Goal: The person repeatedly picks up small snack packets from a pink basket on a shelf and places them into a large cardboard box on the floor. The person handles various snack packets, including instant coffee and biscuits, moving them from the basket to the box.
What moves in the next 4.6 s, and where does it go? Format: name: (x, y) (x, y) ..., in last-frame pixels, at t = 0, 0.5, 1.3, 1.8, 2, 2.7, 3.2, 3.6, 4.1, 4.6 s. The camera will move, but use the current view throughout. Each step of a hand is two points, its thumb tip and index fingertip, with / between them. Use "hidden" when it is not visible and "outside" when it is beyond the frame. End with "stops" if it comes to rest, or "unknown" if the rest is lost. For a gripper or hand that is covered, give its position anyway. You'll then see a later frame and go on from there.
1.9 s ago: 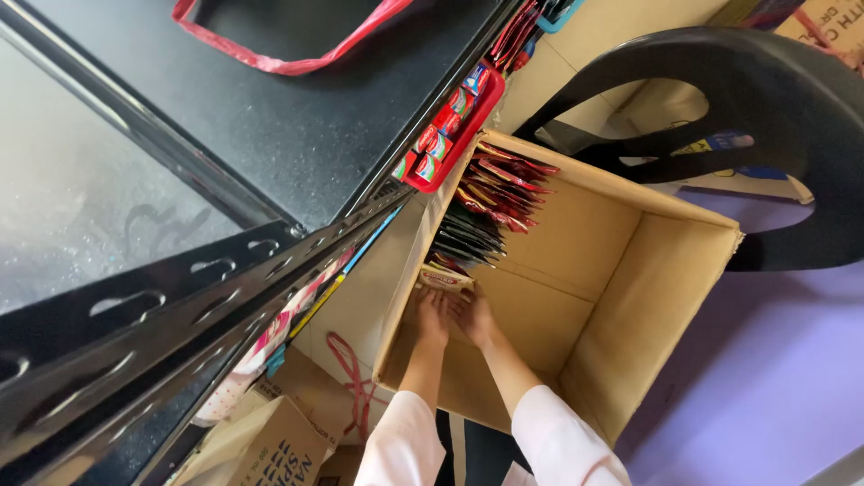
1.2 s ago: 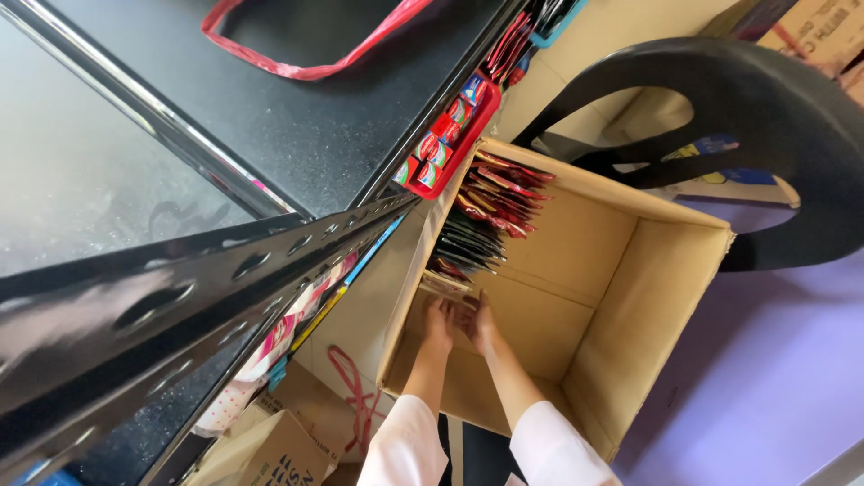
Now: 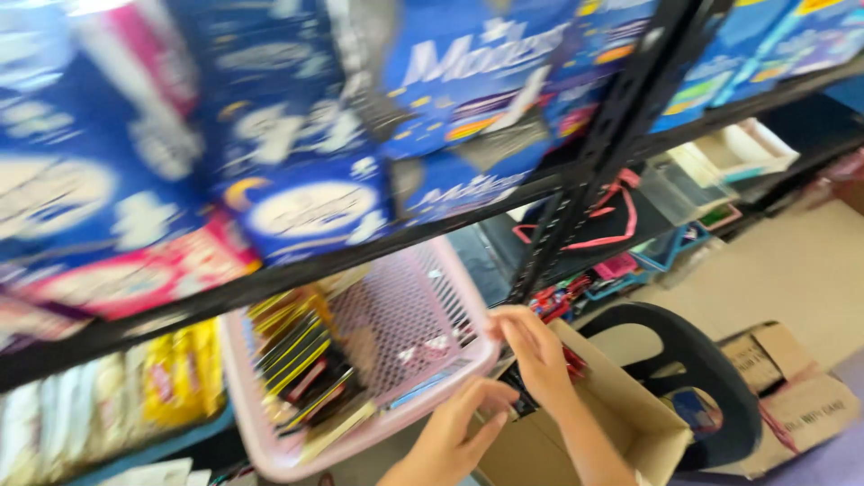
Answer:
cream Kopiko coffee sachet: (344, 279) (322, 278) (433, 334) (590, 484) outside (506, 381) (510, 370) (499, 387) (499, 393) (488, 396)
cream Kopiko coffee sachet: hidden hidden hidden hidden (572, 464) (516, 417) (495, 384) (496, 391) (496, 396) (483, 401)
left hand: (504, 420)/(510, 399) (419, 416)/(425, 402) (452, 421)/(458, 408) (568, 449)/(570, 440) (547, 459)/(550, 451) (505, 418)/(506, 403) (499, 391)/(487, 378) (488, 390)/(482, 387) (484, 395)/(478, 394) (484, 417)/(484, 419)
right hand: (507, 325)/(492, 317) (333, 263)/(323, 251) (451, 321)/(463, 308) (591, 465)/(609, 466) outside (513, 388)/(509, 388) (513, 381)/(511, 373) (523, 402)/(506, 403) (524, 403)/(507, 402) (514, 424)/(502, 422)

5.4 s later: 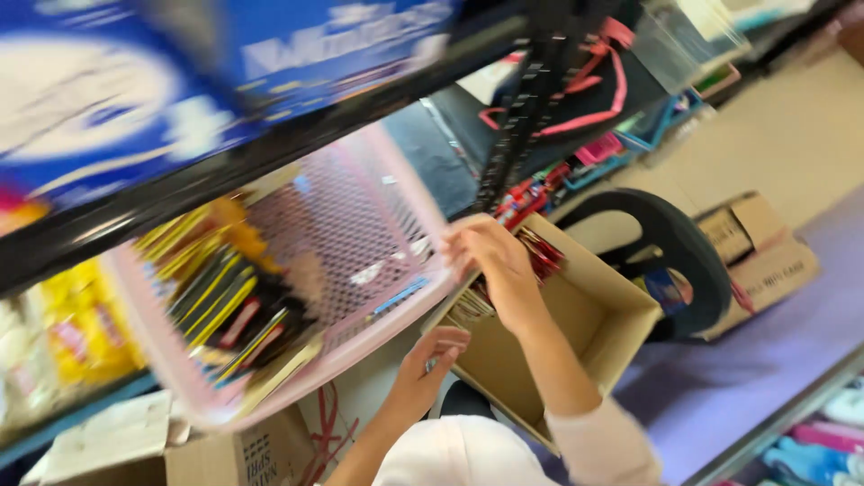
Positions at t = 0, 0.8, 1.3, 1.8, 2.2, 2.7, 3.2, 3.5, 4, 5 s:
cream Kopiko coffee sachet: (274, 182) (266, 186) (313, 247) (529, 347) (550, 344) (491, 315) (482, 312) (483, 303) (473, 309) (462, 318)
cream Kopiko coffee sachet: hidden hidden hidden (501, 363) (529, 373) (510, 360) (476, 322) (472, 318) (468, 314) (456, 325)
left hand: (455, 350)/(465, 338) (364, 387)/(374, 373) (391, 376)/(387, 356) (525, 364)/(509, 338) (512, 369)/(519, 362) (502, 352)/(507, 345) (481, 318)/(481, 310) (476, 315)/(475, 309) (463, 314)/(460, 311) (458, 331)/(454, 335)
right hand: (473, 231)/(454, 235) (256, 150)/(255, 147) (325, 232)/(332, 219) (569, 371)/(581, 361) (564, 356)/(563, 354) (500, 326)/(495, 322) (495, 319)/(488, 317) (487, 309)/(486, 305) (488, 320)/(482, 309) (498, 340)/(498, 334)

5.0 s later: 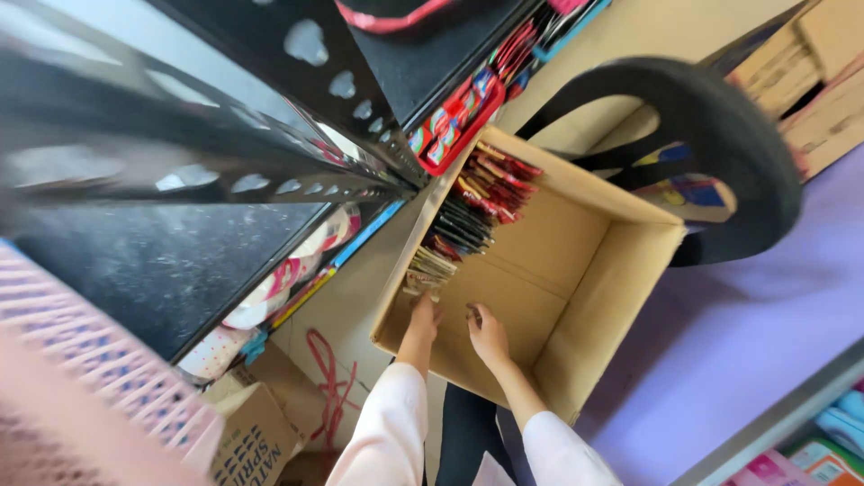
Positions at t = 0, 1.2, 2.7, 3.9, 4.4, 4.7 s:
cream Kopiko coffee sachet: hidden hidden outside (497, 271) (483, 234) (467, 258)
Kopiko coffee sachet: hidden hidden outside (460, 265) (465, 250) (462, 259)
left hand: (428, 290)/(426, 291) outside outside (462, 270)/(463, 265) (476, 260)/(482, 251) (445, 271)/(452, 256)
right hand: (469, 313)/(469, 303) outside (635, 472)/(645, 440) (504, 280)/(502, 270) (486, 273)/(470, 271) (469, 277)/(458, 270)

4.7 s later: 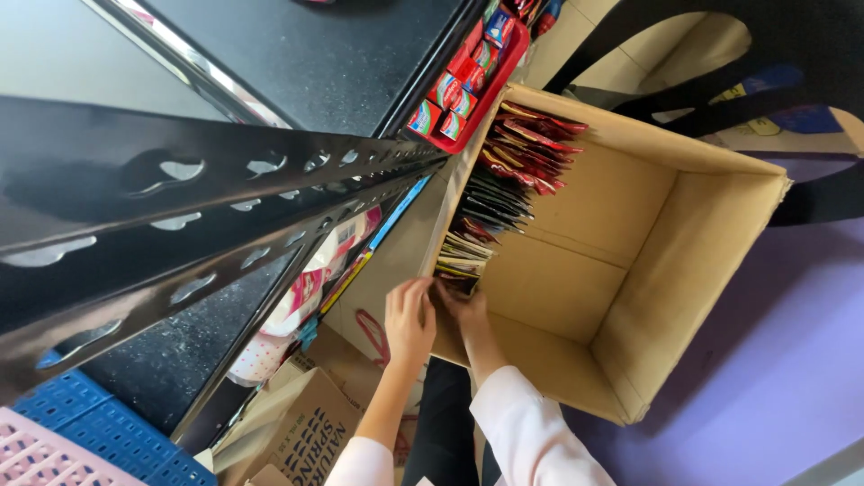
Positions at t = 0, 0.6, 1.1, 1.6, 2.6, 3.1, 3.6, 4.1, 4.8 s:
left hand: (429, 296)/(434, 280) (433, 298)/(417, 276) (432, 309)/(417, 282) (429, 320)/(415, 295) unknown
right hand: (470, 279)/(459, 271) (492, 259)/(474, 250) (487, 271)/(465, 257) (495, 301)/(472, 293) unknown

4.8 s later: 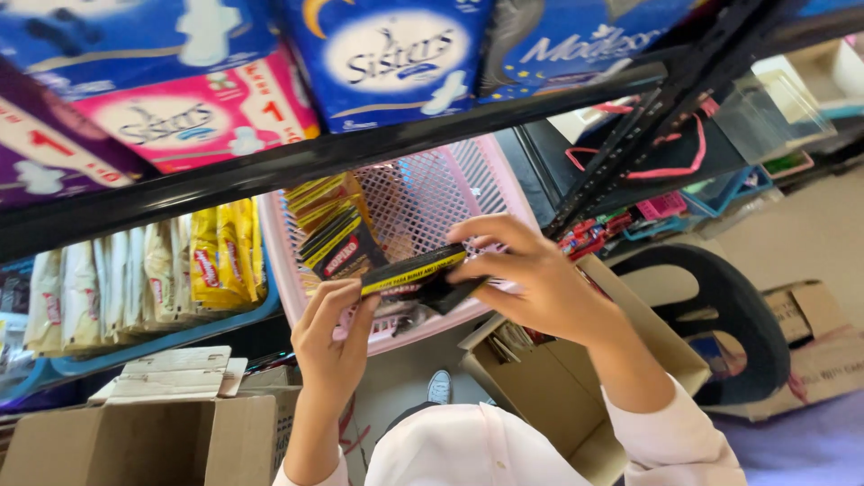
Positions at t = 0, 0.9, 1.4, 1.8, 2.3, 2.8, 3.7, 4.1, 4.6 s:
black Kopiko coffee sachet: (439, 286) (530, 369) (522, 333) (507, 327) (484, 331) (489, 327) (483, 332) (489, 325) hidden
black Kopiko coffee sachet: (405, 275) (534, 345) (535, 352) (498, 332) (481, 335) (486, 330) (480, 334) (485, 329) hidden
left hand: (374, 297)/(365, 286) (522, 351)/(516, 344) (516, 347)/(518, 342) (493, 340)/(496, 327) (471, 331)/(457, 330) (472, 319)/(476, 319) (467, 324)/(474, 328) (487, 338)/(492, 341) (525, 324)/(534, 318)
right hand: (480, 292)/(461, 280) (531, 376)/(534, 373) (528, 338)/(533, 333) (512, 337)/(513, 333) (501, 343)/(491, 343) (495, 339)/(493, 334) (489, 342)/(504, 336) (507, 359)/(504, 354) (574, 317)/(566, 308)

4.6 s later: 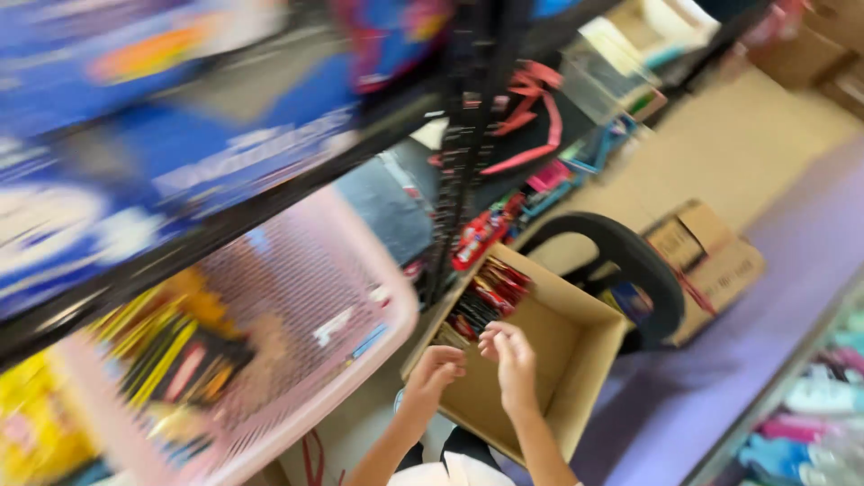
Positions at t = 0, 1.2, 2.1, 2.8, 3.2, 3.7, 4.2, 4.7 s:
black Kopiko coffee sachet: (200, 367) (194, 401) (221, 434) (584, 400) (526, 381) (472, 363) (474, 350) (474, 350)
black Kopiko coffee sachet: hidden hidden hidden (521, 425) (504, 401) (468, 365) (470, 359) (470, 354)
left hand: (451, 367)/(459, 355) outside outside (489, 427)/(489, 417) (488, 400)/(486, 394) (461, 372)/(465, 369) (459, 362)/(459, 356) (476, 376)/(480, 370)
right hand: (500, 334)/(490, 327) (209, 407)/(140, 375) (257, 418)/(235, 415) (604, 388)/(597, 373) (523, 385)/(520, 380) (468, 372)/(463, 365) (488, 379)/(483, 374) (497, 363)/(487, 359)

